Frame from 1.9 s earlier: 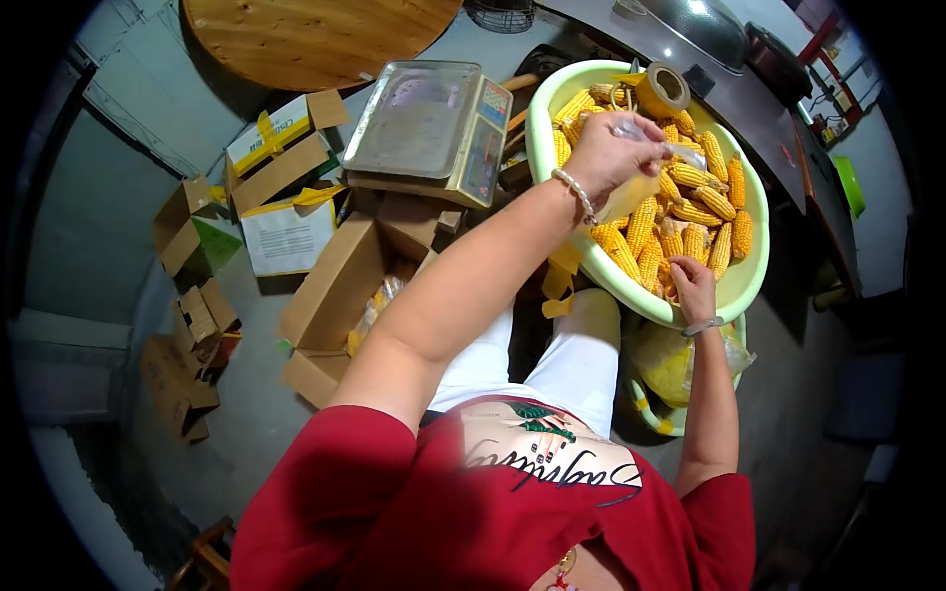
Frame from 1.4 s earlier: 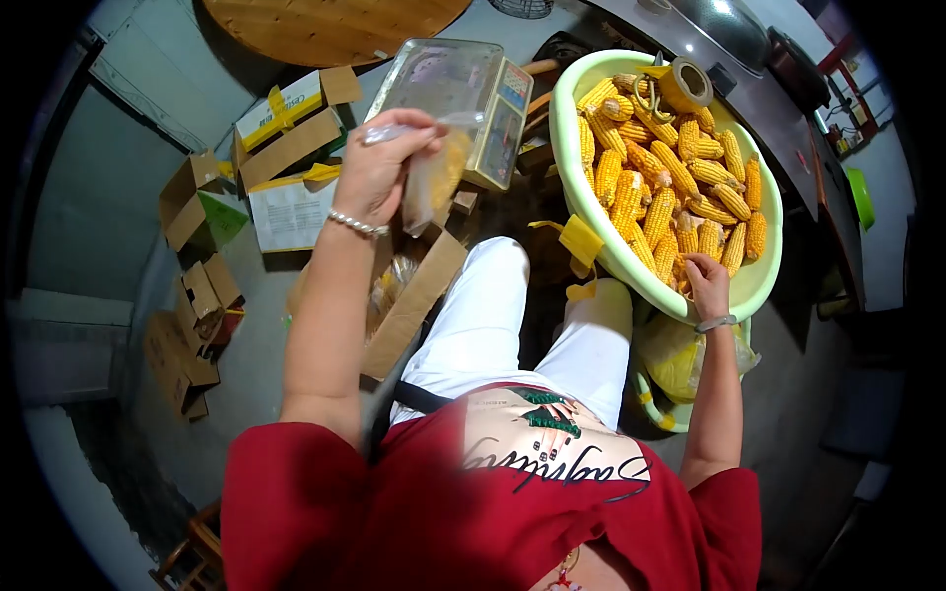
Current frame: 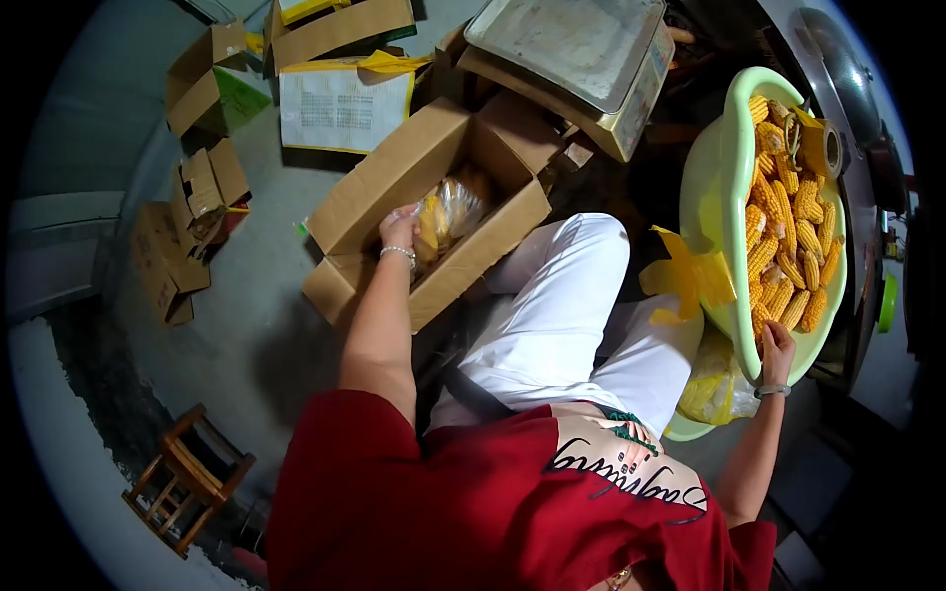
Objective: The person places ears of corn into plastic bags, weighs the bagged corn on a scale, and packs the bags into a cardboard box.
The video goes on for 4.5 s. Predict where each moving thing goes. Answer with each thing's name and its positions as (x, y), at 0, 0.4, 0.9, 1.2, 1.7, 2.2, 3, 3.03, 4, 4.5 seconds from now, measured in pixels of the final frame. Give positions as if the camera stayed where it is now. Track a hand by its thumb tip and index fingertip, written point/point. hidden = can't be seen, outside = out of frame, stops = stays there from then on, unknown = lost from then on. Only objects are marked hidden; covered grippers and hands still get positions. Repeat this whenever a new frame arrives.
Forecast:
clear plastic bag filled with corn: (430, 225) (429, 223) (421, 233) (419, 234) (422, 233) (419, 241) (421, 226) (420, 225) (391, 246) (391, 246)
open brown cardboard box: (432, 214) (432, 214) (432, 214) (432, 214) (432, 214) (432, 214) (432, 214) (432, 214) (407, 226) (392, 222)
left hand: (417, 215)/(415, 207) (420, 222)/(420, 216) (412, 254)/(409, 251) (413, 258)/(410, 260) (414, 255)/(413, 259) (414, 268)/(413, 267) (428, 241)/(420, 241) (424, 240)/(414, 236) (320, 244)/(316, 234) (409, 270)/(397, 265)

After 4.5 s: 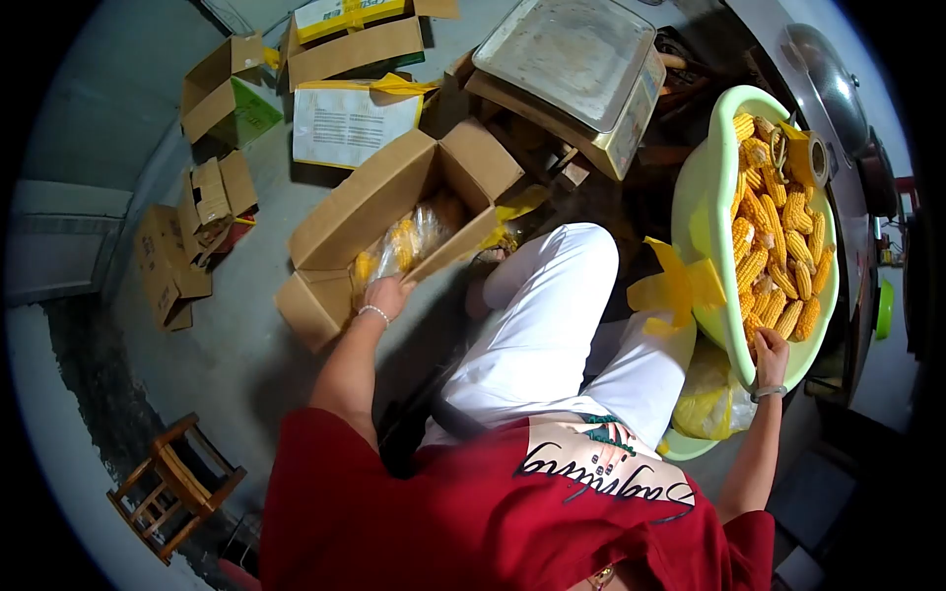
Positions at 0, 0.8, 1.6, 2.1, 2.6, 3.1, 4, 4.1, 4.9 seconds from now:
open brown cardboard box: (396, 236) (382, 252) (401, 255) (407, 243) stops
thin clear plastic bag: hidden hidden hidden hidden hidden (746, 411) (817, 430) (816, 423) (754, 348)
left hand: (411, 283)/(400, 278) (406, 300)/(393, 301) (432, 288)/(419, 283) (621, 308)/(616, 302) (623, 307)/(617, 302) (623, 305)/(614, 302) (684, 374)/(683, 367) (713, 394)/(711, 381) (744, 352)/(754, 344)
right hand: (758, 332)/(754, 332) (758, 332)/(754, 331) (777, 359)/(773, 357) (732, 428)/(733, 422) (733, 432)/(742, 419) (736, 414)/(745, 407) (807, 445)/(813, 440) (802, 439)/(805, 432) (761, 360)/(762, 347)

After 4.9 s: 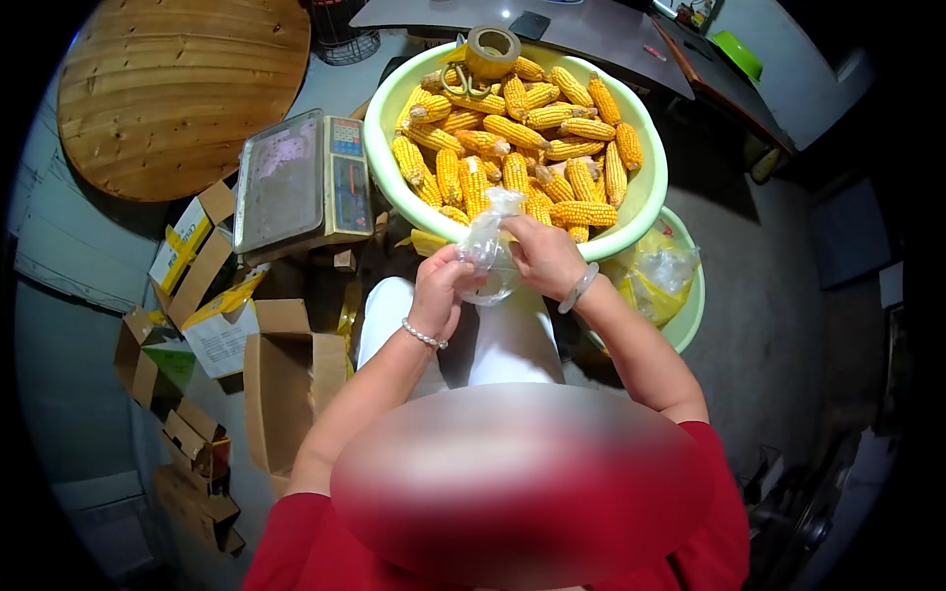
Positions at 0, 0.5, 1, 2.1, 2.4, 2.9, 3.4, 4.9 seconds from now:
thin clear plastic bag: (489, 248) (486, 229) (505, 210) (522, 208) (522, 208) (517, 208) (507, 200) (525, 199)
yellow ear of corn: (581, 180) (581, 180) (581, 180) (578, 171) (580, 159) (527, 160) (493, 215) (507, 223)
left hand: (468, 264)/(481, 247) (440, 223)/(445, 218) (444, 209)/(437, 206) (472, 189)/(463, 186) (471, 190)/(460, 189) (470, 190)/(460, 190) (467, 186)/(461, 184) (468, 185)/(463, 181)
right hand: (515, 245)/(509, 236) (533, 187)/(529, 206) (547, 204)/(549, 206) (575, 192)/(589, 176) (578, 176)/(590, 163) (540, 190)/(517, 155) (507, 226)/(491, 204) (592, 160)/(586, 156)

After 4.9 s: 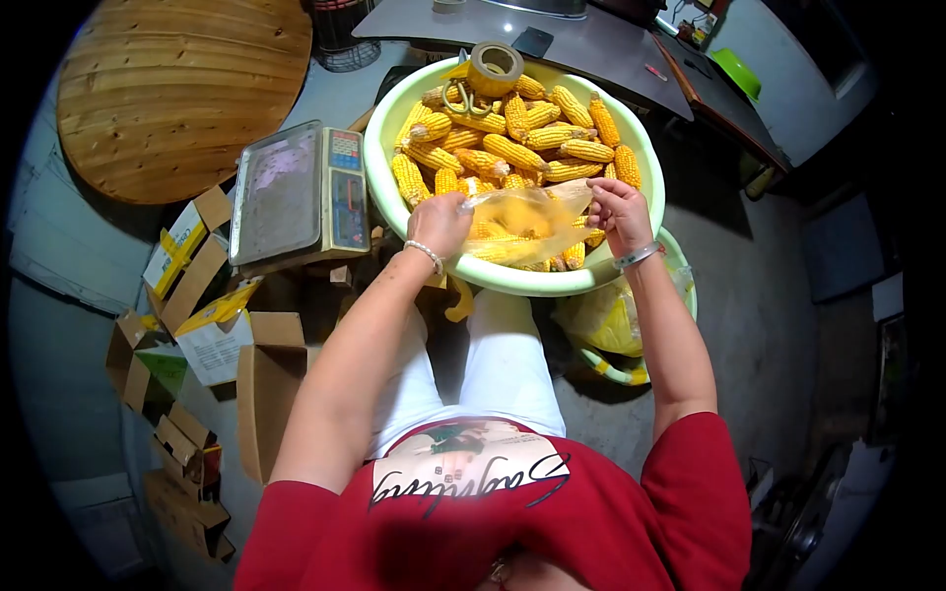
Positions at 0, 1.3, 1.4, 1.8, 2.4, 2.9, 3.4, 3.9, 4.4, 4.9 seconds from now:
thin clear plastic bag: (525, 226) (536, 234) (542, 235) (544, 226) (398, 153) (260, 188) (264, 178) (256, 179) stops
yellow ear of corn: (506, 250) (518, 256) (530, 256) (528, 257) (406, 191) (263, 208) (271, 192) (278, 187) stops
left hand: (468, 210)/(463, 205) (545, 214)/(537, 193) (550, 223)/(541, 199) (550, 214)/(542, 198) (362, 72)/(364, 56) (229, 112)/(241, 111) (233, 143)/(237, 141) (242, 208)/(234, 198) (233, 289)/(234, 285) (351, 397)/(355, 395)
right hand: (593, 189)/(587, 185) (567, 228)/(564, 183) (562, 238)/(558, 187) (569, 227)/(580, 185) (562, 247)/(557, 235) stops

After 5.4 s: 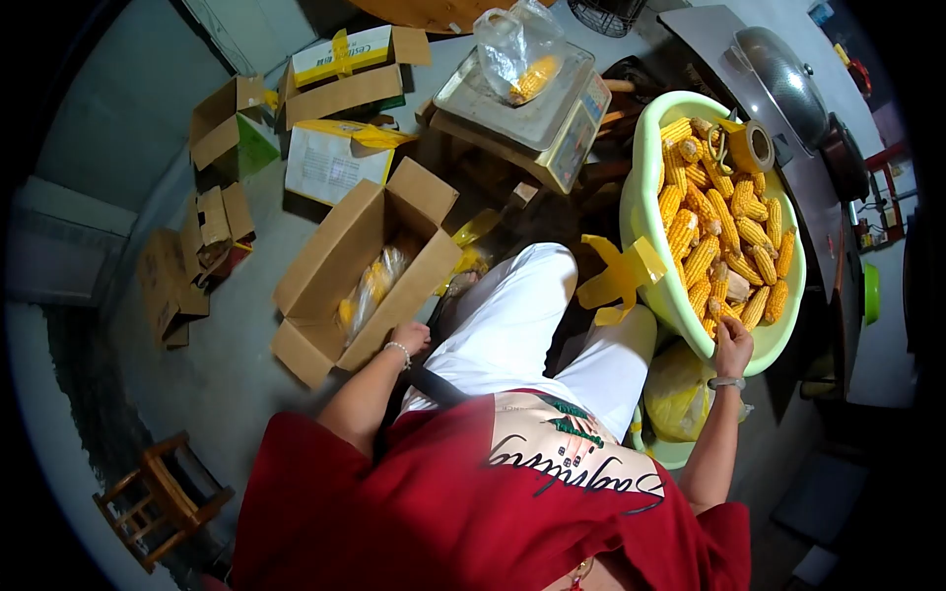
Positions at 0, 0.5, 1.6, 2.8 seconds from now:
left hand: (427, 333)/(429, 333) (429, 335)/(431, 333) (454, 258)/(456, 258) (542, 12)/(537, 22)

